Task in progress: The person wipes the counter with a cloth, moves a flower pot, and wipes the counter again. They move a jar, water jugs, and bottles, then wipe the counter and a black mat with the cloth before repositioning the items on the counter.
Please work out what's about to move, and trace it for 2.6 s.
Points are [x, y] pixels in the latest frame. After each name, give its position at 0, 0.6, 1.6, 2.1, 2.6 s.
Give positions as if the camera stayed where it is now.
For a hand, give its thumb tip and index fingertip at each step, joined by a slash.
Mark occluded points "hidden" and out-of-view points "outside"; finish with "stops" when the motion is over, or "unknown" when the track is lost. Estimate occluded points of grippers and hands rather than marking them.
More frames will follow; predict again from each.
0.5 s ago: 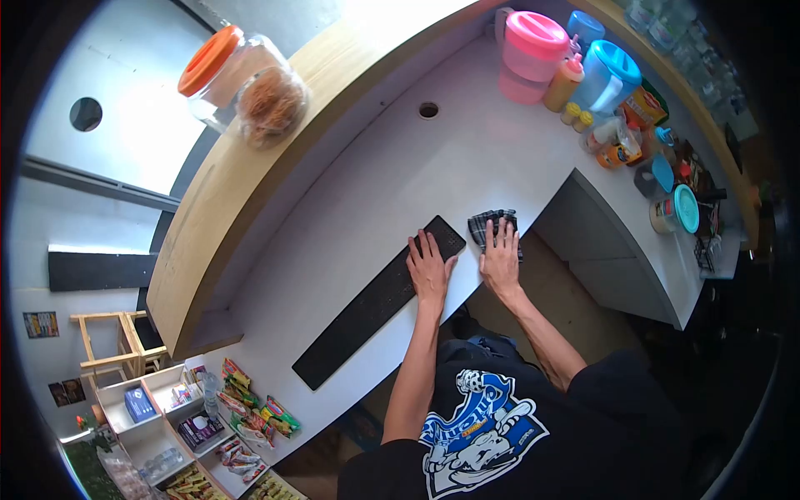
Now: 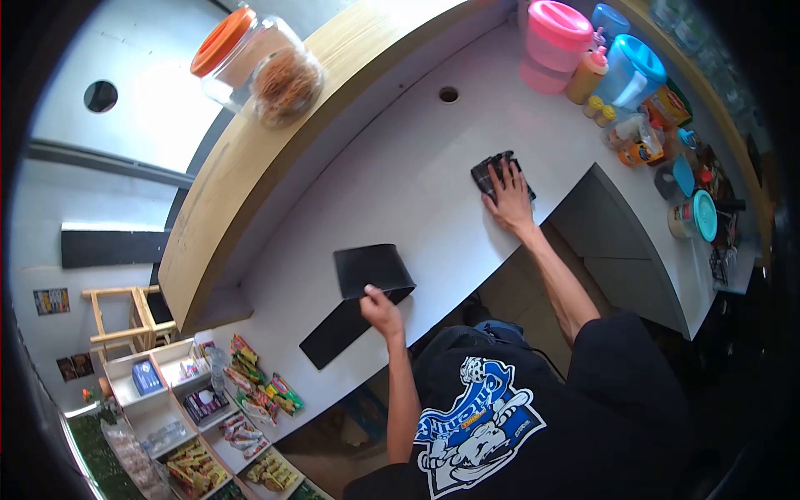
dark checkered cloth: [500, 176] [419, 287] [409, 280] [378, 314] [370, 280]
long black rubber mat: [368, 287] [344, 332] [329, 362] [331, 372] [332, 371]
left hand: [369, 284]/[378, 293] [323, 374]/[328, 364] [314, 413]/[315, 409] [319, 428]/[319, 424] [323, 425]/[323, 422]
right hand: [485, 196]/[492, 165] [427, 309]/[403, 296] [434, 296]/[401, 290] [396, 333]/[370, 329] [380, 302]/[358, 283]

